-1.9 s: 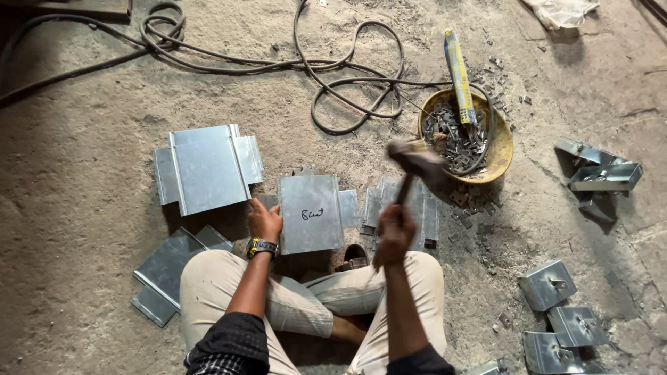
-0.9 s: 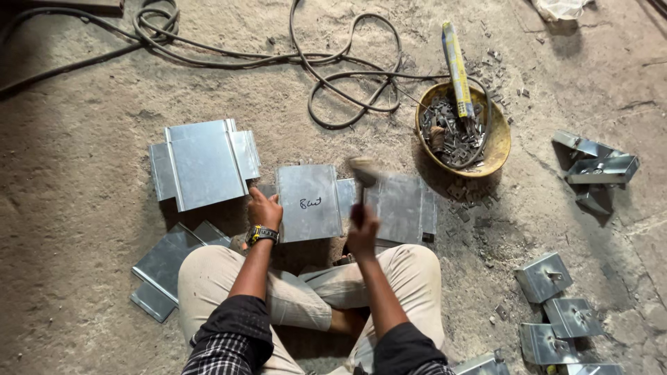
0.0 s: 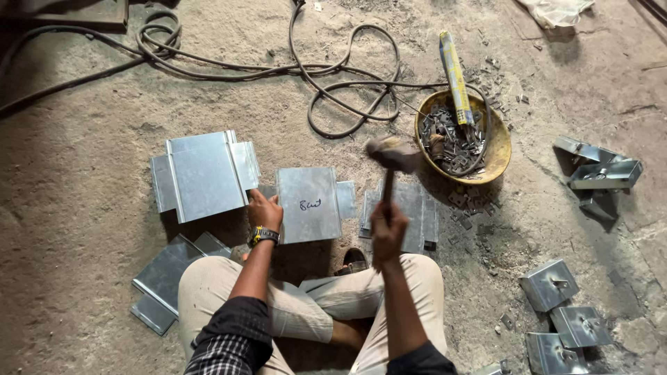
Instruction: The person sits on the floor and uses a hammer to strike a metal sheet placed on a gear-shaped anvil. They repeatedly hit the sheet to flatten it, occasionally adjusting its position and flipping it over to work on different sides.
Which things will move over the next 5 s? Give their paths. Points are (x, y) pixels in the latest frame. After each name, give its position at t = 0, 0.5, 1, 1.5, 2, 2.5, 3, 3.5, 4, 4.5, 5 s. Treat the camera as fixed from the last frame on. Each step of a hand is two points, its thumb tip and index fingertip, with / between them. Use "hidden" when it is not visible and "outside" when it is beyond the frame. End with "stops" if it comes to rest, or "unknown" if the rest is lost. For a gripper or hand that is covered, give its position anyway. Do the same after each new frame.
wooden-handled hammer: (389, 179) (348, 195) (362, 197) (443, 207) (435, 190) (383, 185) (350, 199) (411, 203) (482, 218) (418, 188) (357, 193)
metal sheet with black handwriting: (308, 204) (307, 199) (308, 200) (306, 196) (308, 192) (308, 192) (307, 188) stops
left hand: (274, 197)/(259, 196) (273, 193)/(258, 193) (275, 195)/(260, 196) (272, 189)/(256, 190) (274, 186)/(260, 187) (274, 186)/(258, 186) (274, 180)/(259, 183) (274, 183)/(259, 184) (274, 179)/(260, 180) stops
right hand: (378, 203)/(372, 217) (349, 219)/(344, 226) (358, 212)/(356, 215) (392, 212)/(389, 217) (399, 220)/(391, 221) (375, 211)/(367, 223) (353, 218)/(349, 226) (377, 215)/(373, 215) (417, 229)/(411, 225) (394, 222)/(385, 229) (363, 217)/(356, 231)

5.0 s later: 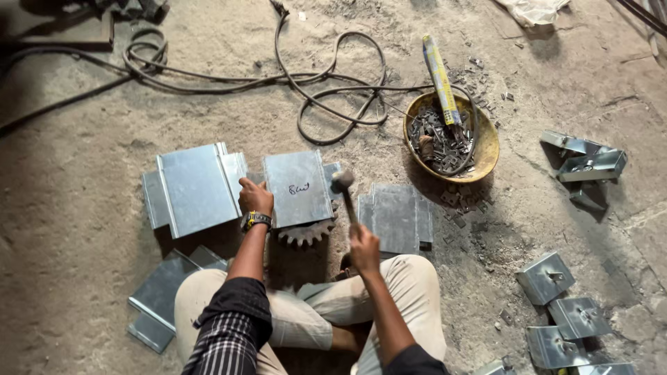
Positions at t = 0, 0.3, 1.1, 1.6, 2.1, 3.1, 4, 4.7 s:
wooden-handled hammer: (347, 197) (482, 229) (384, 217) (463, 224) (405, 194) (340, 213) (350, 216) (354, 216)
metal sheet with black handwriting: (298, 189) (295, 187) (296, 183) (293, 181) (293, 181) (289, 179) (292, 183) (297, 188)
right hand: (353, 221)/(347, 235) (412, 238)/(398, 236) (360, 226)/(356, 228) (406, 249)/(394, 238) (385, 230)/(376, 240) (344, 238)/(344, 246) (352, 241)/(349, 250) (348, 244)/(347, 246)

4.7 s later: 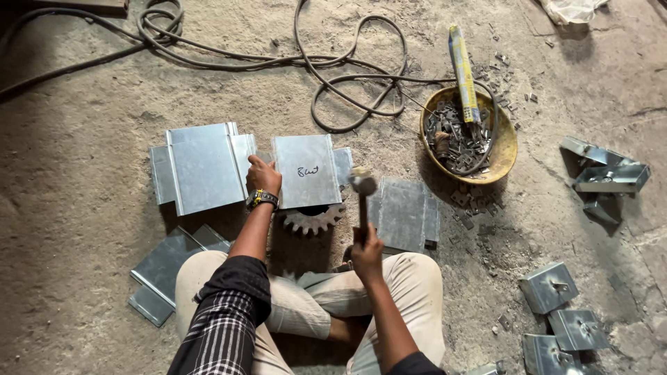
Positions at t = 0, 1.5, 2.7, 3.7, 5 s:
wooden-handled hammer: (363, 203) (355, 195) (352, 206) (348, 197) (364, 184)
metal sheet with black handwriting: (306, 171) (304, 174) (305, 178) (305, 194) (307, 205)
left hand: (273, 164)/(257, 163) (271, 165)/(255, 165) (273, 169)/(257, 166) (272, 182)/(255, 182) (271, 198)/(256, 195)
right hand: (355, 230)/(354, 233) (359, 226)/(355, 233) (358, 232)/(355, 241) (353, 222)/(348, 232) (359, 219)/(366, 204)

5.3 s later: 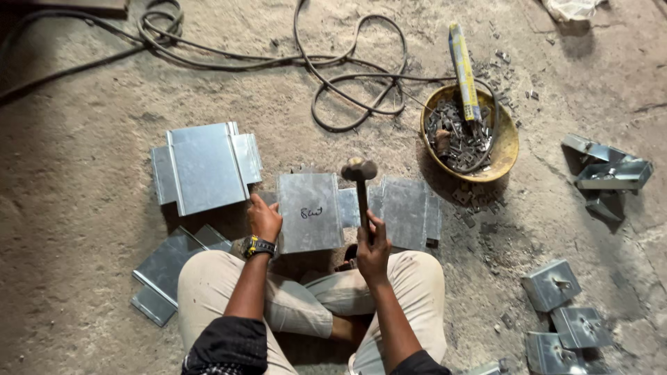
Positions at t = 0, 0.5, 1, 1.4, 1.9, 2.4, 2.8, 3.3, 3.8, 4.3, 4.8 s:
wooden-handled hammer: (362, 192) (361, 190) (353, 186) (361, 187) (349, 201) (351, 201) (346, 205) (346, 203) (356, 192) (351, 186) (364, 188)
left hand: (274, 205)/(259, 203) (275, 208)/(259, 206) (274, 212)/(258, 210) (274, 213)/(257, 211) (272, 213)/(256, 211) (272, 227)/(260, 233) (292, 247)/(291, 243) (309, 243)/(311, 239) (305, 238)/(307, 238) (305, 234)/(306, 235) (322, 244)/(319, 257)
right hand: (361, 230)/(367, 215) (362, 229)/(366, 216) (357, 220)/(359, 208) (362, 226)/(366, 212) (355, 229)/(357, 217) (356, 228)/(358, 215) (352, 229)/(353, 216) (351, 229)/(353, 217) (357, 225)/(361, 212) (358, 223)/(361, 209) (367, 220)/(372, 207)

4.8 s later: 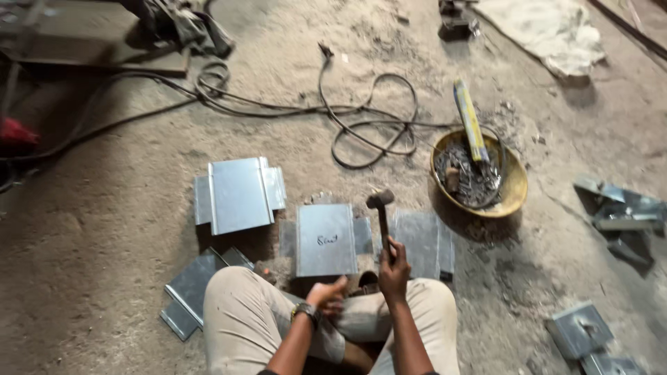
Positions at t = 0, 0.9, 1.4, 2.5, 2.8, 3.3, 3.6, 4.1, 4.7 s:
wooden-handled hammer: (382, 219) (376, 226) (375, 228) (376, 220) (373, 227) (372, 228) (364, 235) stops
left hand: (343, 275)/(341, 288) (308, 234)/(299, 235) (306, 235)/(295, 235) (302, 231)/(283, 223) (304, 231)/(283, 223) (305, 228)/(285, 219) (305, 230)/(284, 223) (306, 233)/(288, 227) (306, 232)/(299, 231)
right hand: (384, 249)/(389, 237) (380, 256)/(383, 245) (380, 256)/(383, 244) (379, 254)/(383, 244) (377, 257)/(379, 247) (377, 257)/(378, 249) (371, 260)/(372, 251) (368, 257)/(372, 249) (368, 254)/(368, 248)

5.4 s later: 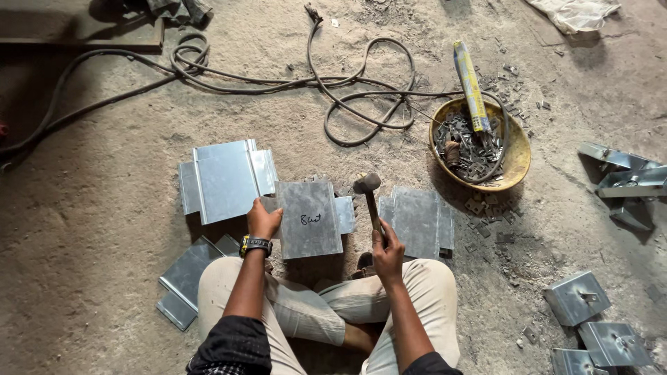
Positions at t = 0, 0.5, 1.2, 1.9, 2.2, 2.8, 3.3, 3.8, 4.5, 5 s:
wooden-handled hammer: (372, 203) (366, 205) (357, 215) (362, 205) (362, 205) (359, 210) (362, 205) (368, 211) (359, 209) (368, 210)
metal sheet with black handwriting: (310, 219) (308, 218) (312, 218) (308, 216) (308, 216) (304, 212) (304, 204) (303, 204) (303, 201) (305, 199)
left hand: (281, 208)/(260, 199) (278, 206)/(257, 197) (284, 206)/(263, 197) (281, 204)/(271, 199) (279, 204)/(267, 199) (274, 199)/(262, 195) (276, 193)/(262, 189) (275, 190)/(261, 186) stops
right hand: (374, 230)/(377, 217) (367, 232)/(370, 218) (366, 239)/(368, 227) (369, 234)/(371, 219) (367, 233)/(367, 217) (367, 238)/(367, 223) (370, 237)/(372, 219) (373, 240)/(375, 221) (368, 237)/(366, 217) (370, 241)/(376, 222)

